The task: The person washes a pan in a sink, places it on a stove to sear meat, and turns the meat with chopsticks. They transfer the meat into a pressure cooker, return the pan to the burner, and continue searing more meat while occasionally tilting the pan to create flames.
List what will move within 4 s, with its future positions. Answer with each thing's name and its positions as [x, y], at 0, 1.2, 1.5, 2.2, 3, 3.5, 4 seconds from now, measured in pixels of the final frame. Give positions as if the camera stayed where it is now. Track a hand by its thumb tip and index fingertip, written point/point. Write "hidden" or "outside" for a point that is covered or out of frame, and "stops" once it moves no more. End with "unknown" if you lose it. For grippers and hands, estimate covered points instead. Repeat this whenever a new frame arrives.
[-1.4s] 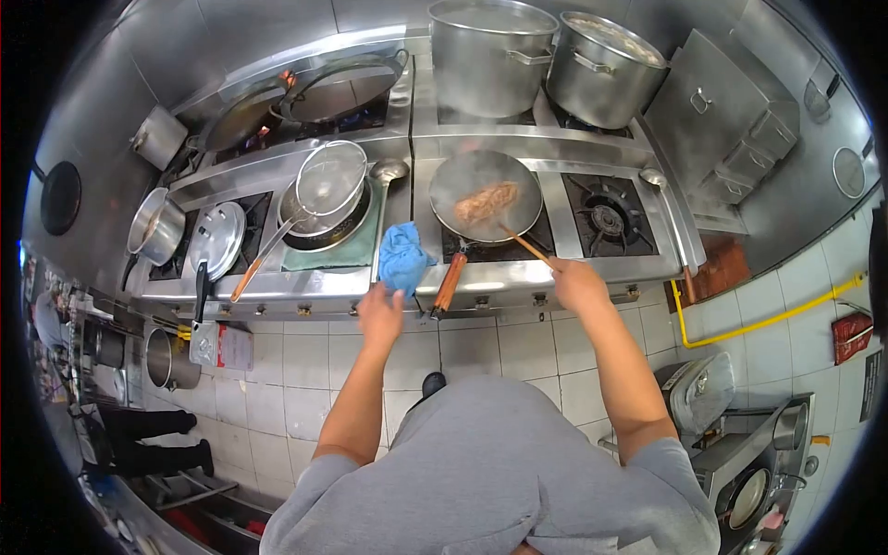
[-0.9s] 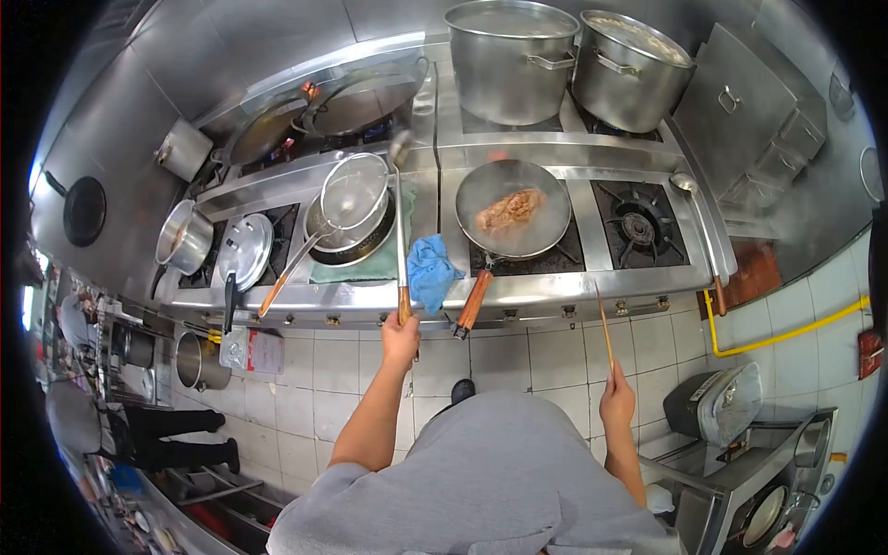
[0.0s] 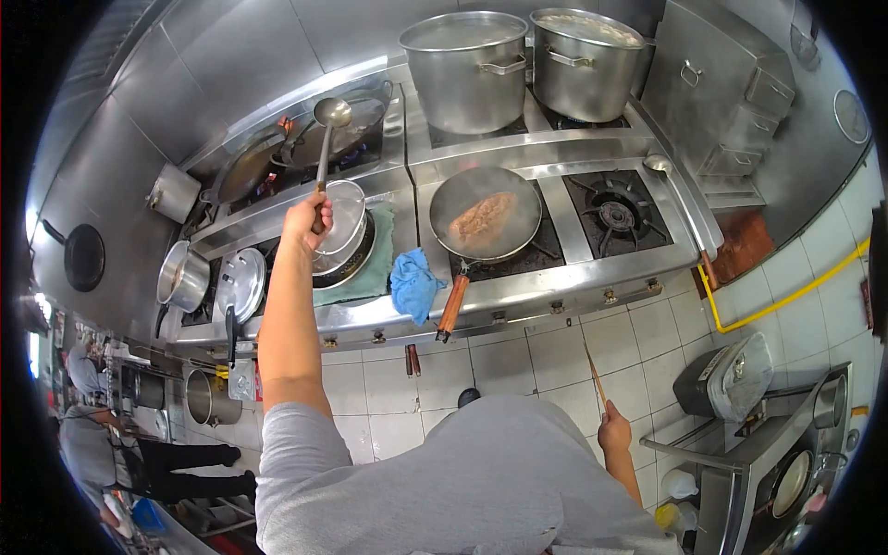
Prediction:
long wooden chopsticks: [597, 379] [592, 322] [553, 282] [468, 236] [519, 253] [503, 251] [598, 392]
long steel ladle with wooden handle: [325, 161] [396, 255] [389, 271] stops
left hand: [323, 195]/[324, 200] [397, 343]/[383, 322] [401, 326]/[390, 309] [458, 289]/[465, 290] [455, 291]/[465, 304] [464, 290]/[477, 304] [447, 391]/[441, 395]
right hand: [606, 415]/[610, 401] [602, 372]/[606, 352] [586, 335]/[582, 312] [485, 243]/[497, 253] [535, 268]/[539, 267] [527, 268]/[528, 270] [603, 429]/[606, 420]

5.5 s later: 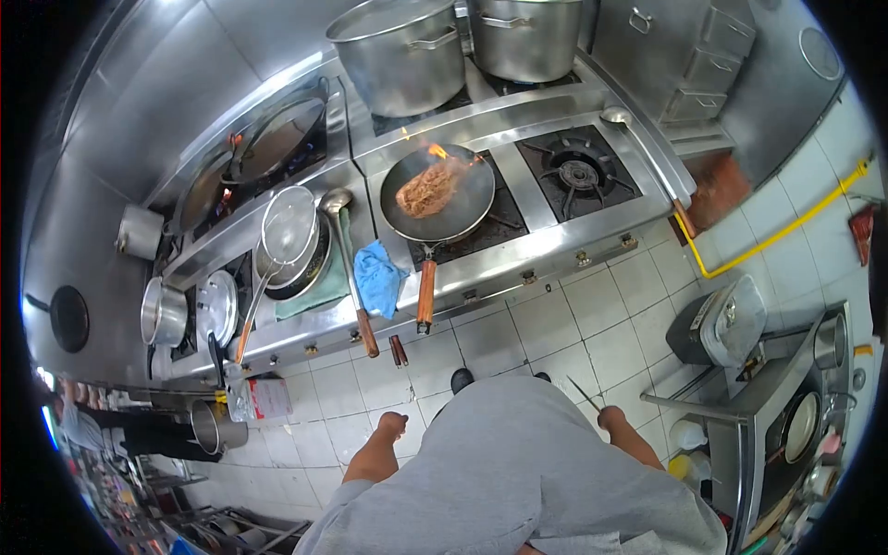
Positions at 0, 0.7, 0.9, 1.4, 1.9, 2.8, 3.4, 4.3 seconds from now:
long wooden chopsticks: [586, 395] [588, 299] [584, 290] [466, 185] [463, 187] [471, 177] [452, 220] [483, 184]
left hand: [407, 415]/[405, 428] [416, 419]/[414, 427] [404, 387]/[407, 388] [430, 289]/[418, 275] [430, 292]/[417, 275] [420, 294]/[411, 278] stops
right hand: [602, 420]/[601, 419] [600, 333]/[602, 319] [599, 318]/[596, 301] [490, 194]/[487, 192] [485, 201]/[488, 200] [498, 180]/[502, 181] [480, 228]/[481, 225] [501, 188]/[510, 189]

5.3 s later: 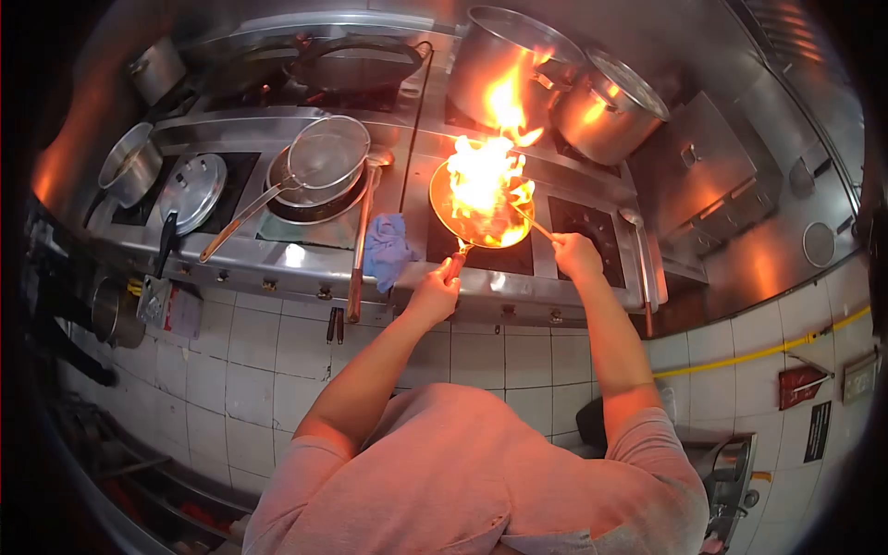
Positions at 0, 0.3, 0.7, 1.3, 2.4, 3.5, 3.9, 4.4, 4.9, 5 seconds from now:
frying pan with wooden handle: [480, 207] [480, 208] [480, 207] [482, 209] [482, 209] [482, 209] [482, 209] [482, 209] [504, 216] [506, 214]
piece of meat: hidden [456, 201] [463, 199] [468, 203] [468, 203] [468, 203] [468, 203] [468, 203] [498, 216] [496, 214]
long wooden chopsticks: [536, 223] [483, 217] [502, 221] [525, 432] [496, 520] [661, 432] [666, 441] [675, 440] stops
left hand: [456, 281]/[447, 258] [454, 282]/[445, 264] [454, 282]/[450, 266] [390, 372]/[384, 378] [473, 400]/[464, 397] [608, 381]/[600, 376] [489, 432]/[473, 431] [444, 323]/[401, 313] [547, 292]/[541, 295] [545, 290]/[539, 294]
right hand: [555, 243]/[552, 239] [510, 243]/[511, 244] [529, 258]/[528, 251] [528, 462]/[530, 457] [481, 538]/[480, 538] [663, 463]/[665, 458] [672, 468]/[675, 460] stops

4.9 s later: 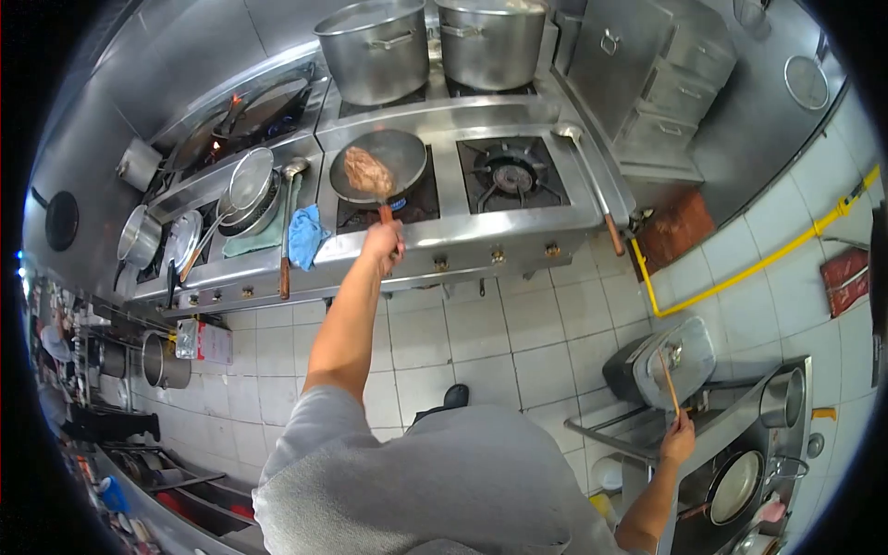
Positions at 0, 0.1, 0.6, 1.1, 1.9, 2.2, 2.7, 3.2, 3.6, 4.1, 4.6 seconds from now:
left hand: [400, 221]/[397, 225] [398, 219]/[396, 225] [392, 226]/[390, 223] [393, 227]/[392, 226] [423, 418]/[419, 417] [417, 372]/[410, 373] [468, 410]/[460, 404] [446, 407]/[437, 405] [451, 405]/[442, 401] stops

